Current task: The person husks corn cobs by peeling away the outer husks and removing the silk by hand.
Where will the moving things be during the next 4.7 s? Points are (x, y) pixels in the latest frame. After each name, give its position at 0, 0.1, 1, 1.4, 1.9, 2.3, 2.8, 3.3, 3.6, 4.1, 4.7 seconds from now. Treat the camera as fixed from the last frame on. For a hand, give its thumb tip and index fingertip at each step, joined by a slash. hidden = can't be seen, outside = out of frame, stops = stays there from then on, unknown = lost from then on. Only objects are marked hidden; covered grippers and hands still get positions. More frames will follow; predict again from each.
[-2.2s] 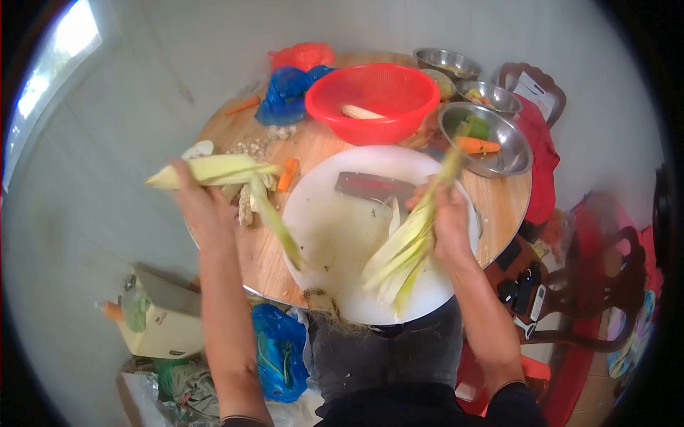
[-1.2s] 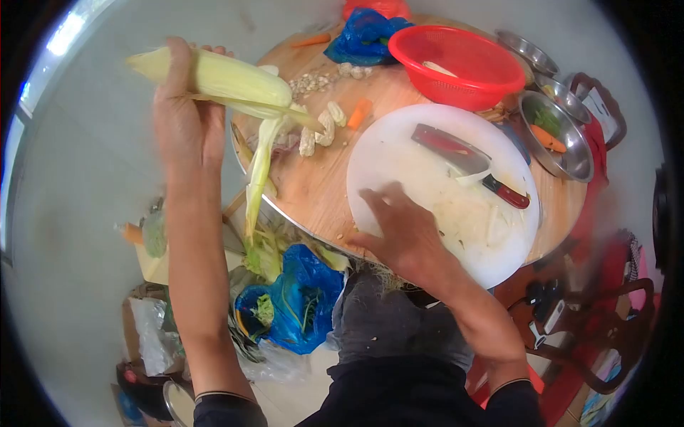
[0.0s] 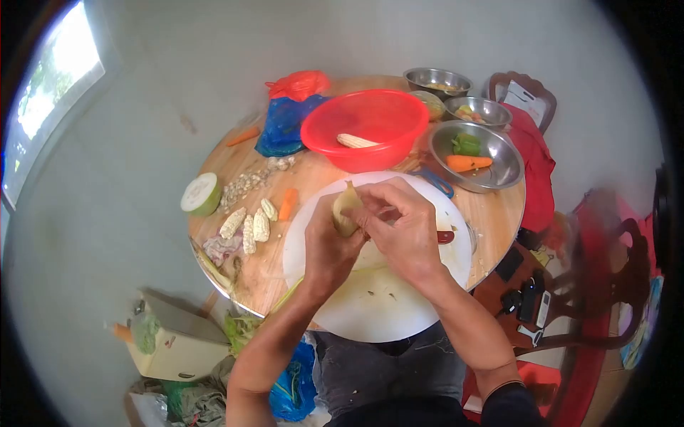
ear of corn with pale green husk: (346, 211) (355, 213) (328, 222) (315, 222) (331, 222) (341, 224) (351, 223) (350, 223) (333, 222) (347, 221) (351, 222)
left hand: (375, 224)/(354, 198) (382, 225)/(361, 197) (308, 198)/(329, 196) (285, 171)/(297, 186) (292, 191)/(329, 193) (305, 188)/(340, 189) (324, 185)/(357, 177) (329, 187)/(356, 181) (317, 184)/(330, 185) (318, 187)/(346, 178) (323, 187)/(348, 187)
right hand: (351, 211)/(360, 189) (361, 206)/(368, 194) (397, 214)/(383, 221) (391, 275)/(378, 283) (346, 216)/(355, 191) (353, 206)/(355, 197) (354, 203)/(357, 188) (355, 243)/(357, 239) (365, 287)/(363, 283) (345, 215)/(372, 210) (383, 218)/(390, 223)

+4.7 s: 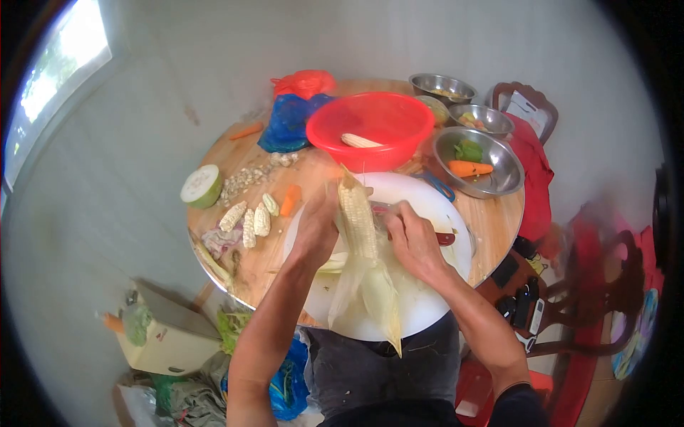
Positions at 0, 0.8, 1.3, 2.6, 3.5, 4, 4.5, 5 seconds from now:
ear of corn with pale green husk: (358, 219) (366, 222) (369, 228) (341, 222) (382, 226) (341, 218) (362, 222) (362, 220)
left hand: (333, 182)/(356, 183) (349, 199)/(365, 190) (354, 200)/(367, 202) (318, 194)/(342, 191) (391, 234)/(383, 208) (323, 195)/(342, 186) (347, 207)/(363, 191) (349, 205)/(364, 193)
right hand: (389, 216)/(396, 222) (389, 206)/(395, 212) (379, 210)/(384, 214) (407, 273)/(399, 288) (391, 187)/(382, 195) (411, 232)/(397, 235) (379, 233)/(396, 213) (375, 292)/(376, 284)

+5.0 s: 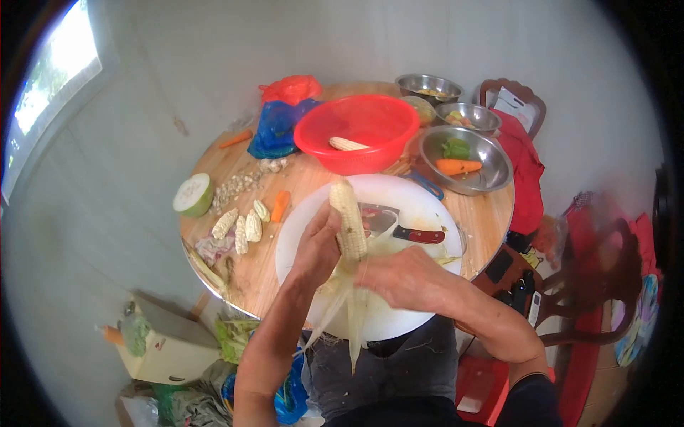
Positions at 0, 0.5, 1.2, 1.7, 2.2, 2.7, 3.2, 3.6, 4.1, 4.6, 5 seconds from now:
ear of corn with pale green husk: (348, 222) (355, 221) (356, 224) (355, 225) (357, 226) (342, 228) (347, 231) (377, 227) (345, 223) (350, 222) (350, 221)
left hand: (335, 208)/(350, 196) (339, 206)/(356, 193) (340, 205)/(357, 193) (340, 203)/(357, 193) (341, 205)/(359, 196) (328, 201)/(347, 194) (319, 193)/(334, 189) (304, 224)/(307, 205) (361, 228)/(352, 204) (367, 231)/(356, 201) (363, 226)/(353, 197)
right hand: (364, 292)/(364, 284) (369, 255)/(374, 244) (379, 225)/(385, 228) (394, 216)/(391, 223) (374, 230)/(372, 211) (360, 256)/(369, 216) (341, 270)/(356, 232) (360, 262)/(378, 237) (352, 251)/(373, 223) (363, 200)/(362, 187) (370, 191)/(366, 185)

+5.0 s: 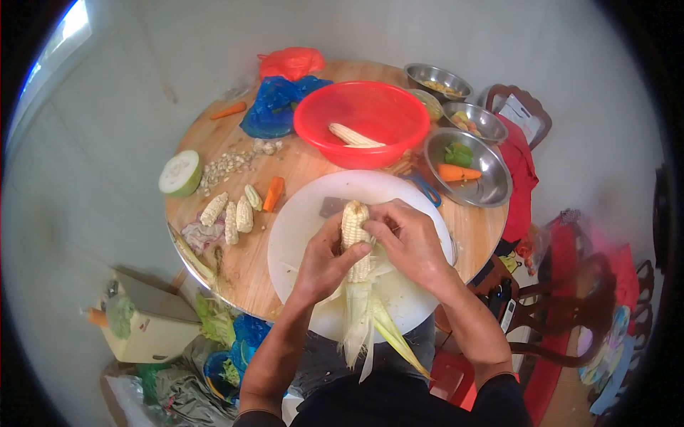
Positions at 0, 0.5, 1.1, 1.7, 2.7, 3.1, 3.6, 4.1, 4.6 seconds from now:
ear of corn with pale green husk: (357, 240) (350, 235) (352, 239) (350, 228) (316, 217) (333, 232) (326, 223) (334, 225) (339, 227)
left hand: (369, 247)/(360, 212) (350, 234)/(352, 207) (337, 224)/(353, 209) (333, 208)/(353, 202) (303, 209)/(298, 193) (338, 231)/(318, 208) (299, 188)/(315, 192) (328, 198)/(331, 195) (340, 207)/(343, 201)
right hand: (382, 215)/(378, 205) (369, 243)/(381, 231) (359, 224)/(374, 218) (349, 265)/(369, 256) (368, 294)/(385, 261) (354, 258)/(353, 251) (366, 270)/(374, 271) (376, 266)/(380, 250) (380, 265)/(391, 224)

